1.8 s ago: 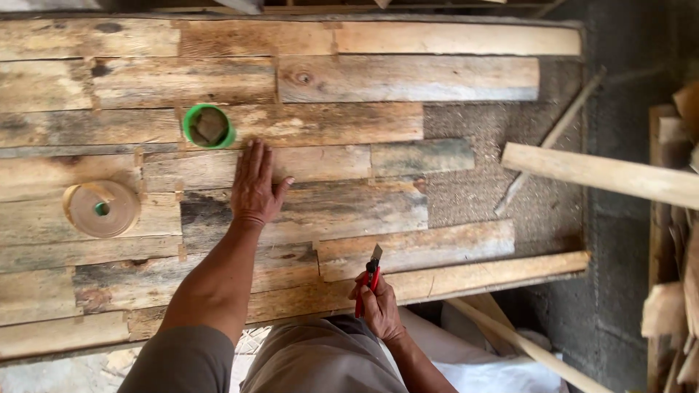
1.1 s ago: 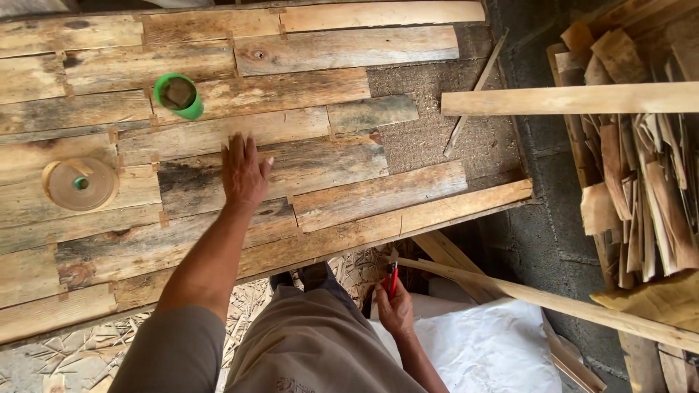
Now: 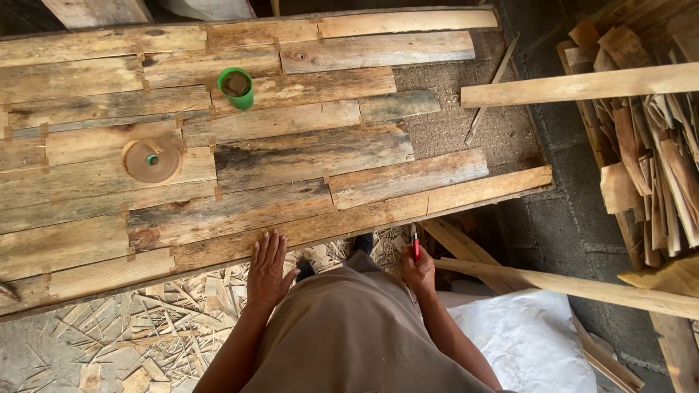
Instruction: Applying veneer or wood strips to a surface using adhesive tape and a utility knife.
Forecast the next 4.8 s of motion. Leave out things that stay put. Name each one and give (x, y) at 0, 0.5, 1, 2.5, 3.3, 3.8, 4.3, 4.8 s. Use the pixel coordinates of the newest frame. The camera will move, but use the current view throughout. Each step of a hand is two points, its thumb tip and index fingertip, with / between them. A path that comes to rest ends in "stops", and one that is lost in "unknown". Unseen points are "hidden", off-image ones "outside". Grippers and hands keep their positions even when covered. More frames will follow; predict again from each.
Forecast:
red utility knife: (416, 246) (511, 169) (553, 110) (477, 145) (438, 115) (428, 119) (430, 96) (452, 95)
long pale veneer strip: (592, 85) (592, 85) (567, 96) (420, 109) (360, 174) (361, 175) (361, 176) (354, 179)
left hand: (300, 267)/(282, 235) (302, 259)/(278, 235) (301, 244)/(270, 236) (386, 163)/(375, 164) (352, 176)/(354, 176) (349, 177)/(350, 176) (346, 178)/(347, 178) (340, 184)/(340, 184)
right hand: (405, 250)/(405, 249) (495, 169)/(497, 160) (532, 124)/(543, 102) (474, 145)/(462, 139) (438, 121)/(435, 115) (436, 122)/(429, 118) (425, 102)/(428, 106) (449, 105)/(448, 105)

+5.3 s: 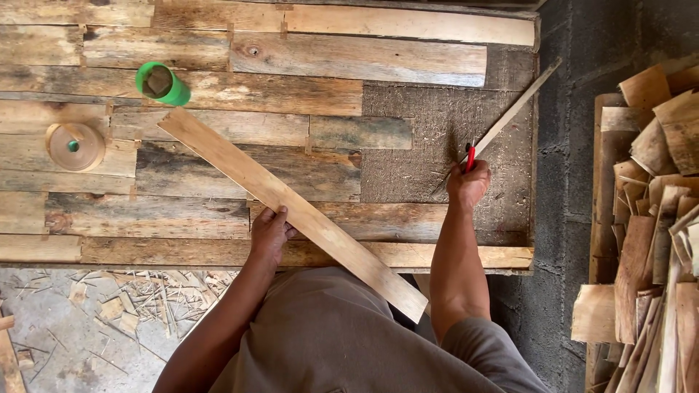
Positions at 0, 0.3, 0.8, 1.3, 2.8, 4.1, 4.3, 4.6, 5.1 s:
red utility knife: (471, 156) (478, 159) (360, 169) (373, 215) (479, 232) (501, 223) stops
long pale veneer strip: (293, 210) (290, 209) (287, 201) (311, 162) (493, 172) (509, 159) stops
thin wooden stick: (500, 123) (496, 117) (334, 121) hidden (313, 135) stops
left hand: (285, 207)/(289, 205) (282, 208)/(286, 207) (281, 200)/(287, 200) (301, 160)/(311, 163) (342, 216)/(342, 200) (325, 250)/(331, 229) stops
right hand: (457, 163)/(467, 166) (469, 166)/(468, 173) (359, 177)/(359, 179) (361, 230)/(358, 217) (468, 243)/(504, 228) (493, 235)/(523, 220) (494, 235)/(524, 218) (491, 233)/(523, 215) (484, 228)/(517, 219)

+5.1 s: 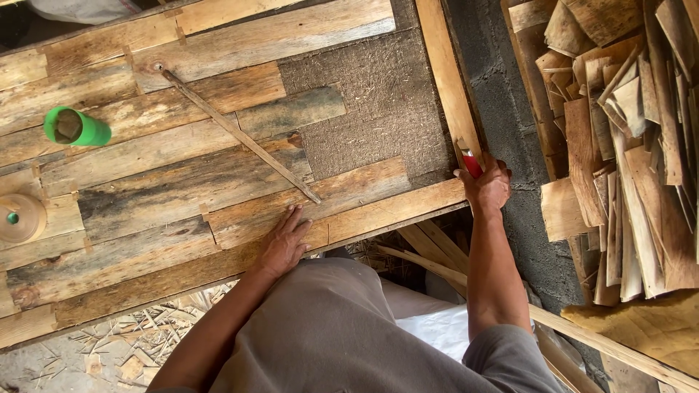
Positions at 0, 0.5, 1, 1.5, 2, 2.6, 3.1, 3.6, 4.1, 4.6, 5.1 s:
red utility knife: (470, 160) (482, 160) (480, 195) (477, 193) (480, 193) (478, 189) (475, 189) (475, 188) (476, 189) (480, 191) (479, 194)
left hand: (311, 247)/(311, 222) (310, 246)/(310, 222) (313, 245)/(306, 219) (311, 244)/(304, 219) (311, 243)/(303, 219) (311, 242)/(304, 218) (310, 240)/(310, 218) (309, 240)/(311, 217) (341, 214)/(337, 192) (418, 146)/(450, 131) (420, 125)/(455, 118)
right hand: (455, 174)/(484, 155) (467, 170)/(489, 160) (463, 208)/(499, 189) (469, 207)/(492, 187) (472, 206)/(495, 186) (471, 204)/(495, 182) (469, 204)/(491, 184) (467, 204)/(489, 184) (470, 206)/(488, 185) stops

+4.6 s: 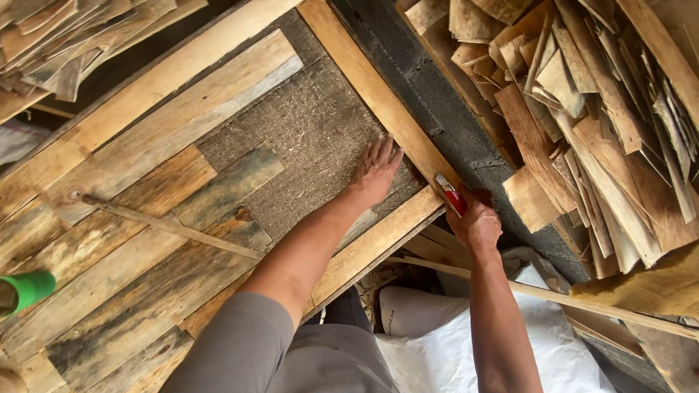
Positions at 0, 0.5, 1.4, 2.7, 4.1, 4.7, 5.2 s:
red utility knife: (451, 194) (451, 197) (453, 206) (446, 202) (396, 238) (394, 225) (409, 217)
long pale veneer strip: (399, 120) (401, 125) (402, 124) (395, 124) (395, 135) stops
left hand: (374, 172)/(400, 147) (369, 151)/(402, 132) (363, 156)/(405, 131) (413, 163)/(429, 162) (413, 170)/(428, 169) stops
right hand: (447, 211)/(462, 186) (450, 212)/(462, 186) (450, 214)/(475, 190) (445, 217)/(453, 203) (409, 227)/(394, 221) (413, 209)/(399, 201) (424, 202)/(408, 195)

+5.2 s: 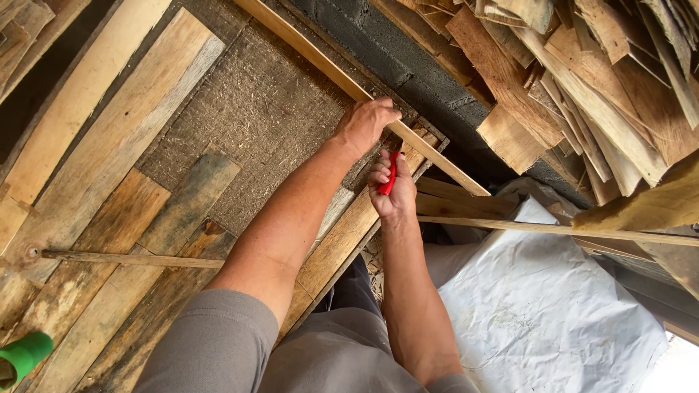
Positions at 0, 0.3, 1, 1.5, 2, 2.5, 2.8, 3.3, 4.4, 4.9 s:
red utility knife: (391, 174) (392, 170) (391, 168) (392, 168) (442, 212) (429, 254) (396, 231) (288, 223) (233, 231) (242, 235)
long pale veneer strip: (357, 93) (356, 92) (355, 91) (356, 95) (351, 106) (328, 104) (182, 167) (150, 274) (157, 239) (145, 247)
left hand: (378, 122)/(400, 114) (376, 120)/(398, 114) (376, 119)/(396, 113) (374, 121)/(394, 114) (379, 128)/(388, 132) (360, 123)/(367, 123) (249, 152)/(263, 142) (186, 222)/(187, 214) (194, 227)/(161, 209) (179, 239)/(141, 224)
right hand: (403, 154)/(384, 150) (405, 152)/(385, 149) (404, 150)/(385, 148) (404, 150)/(385, 149) (456, 196)/(438, 175) (431, 241)/(427, 224) (391, 226)/(395, 205) (279, 231)/(282, 213) (237, 256)/(227, 247) (248, 262)/(249, 256)

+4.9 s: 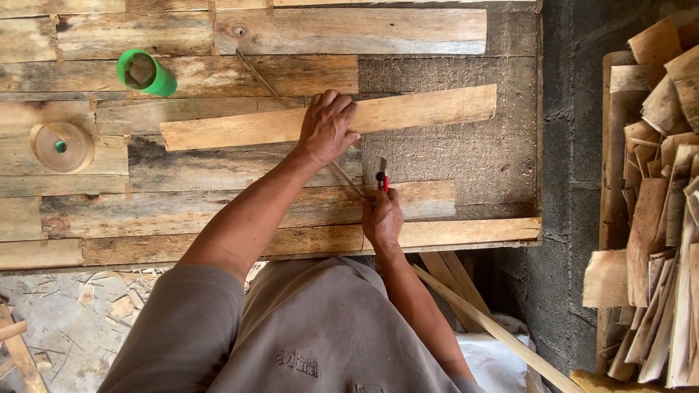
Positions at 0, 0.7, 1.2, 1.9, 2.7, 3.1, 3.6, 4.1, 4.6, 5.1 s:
red utility knife: (383, 180) (495, 252) (424, 228) (409, 210) (410, 196) (407, 197) stops
long pale veneer strip: (330, 120) (321, 146) stops
thin wooden stick: (300, 122) (498, 157) (386, 137) (381, 138) (382, 129) stops
left hand: (355, 141)/(350, 105) (358, 158)/(359, 134) (352, 150)/(357, 140) (356, 149)/(358, 140) (351, 152)/(366, 139) (354, 152)/(371, 139) (359, 159)/(383, 144) stops
right hand: (366, 201)/(370, 197) (462, 251)/(466, 256) (397, 237)/(403, 237) (377, 230)/(394, 224) (392, 214)/(396, 209) (379, 217)/(396, 201) stops

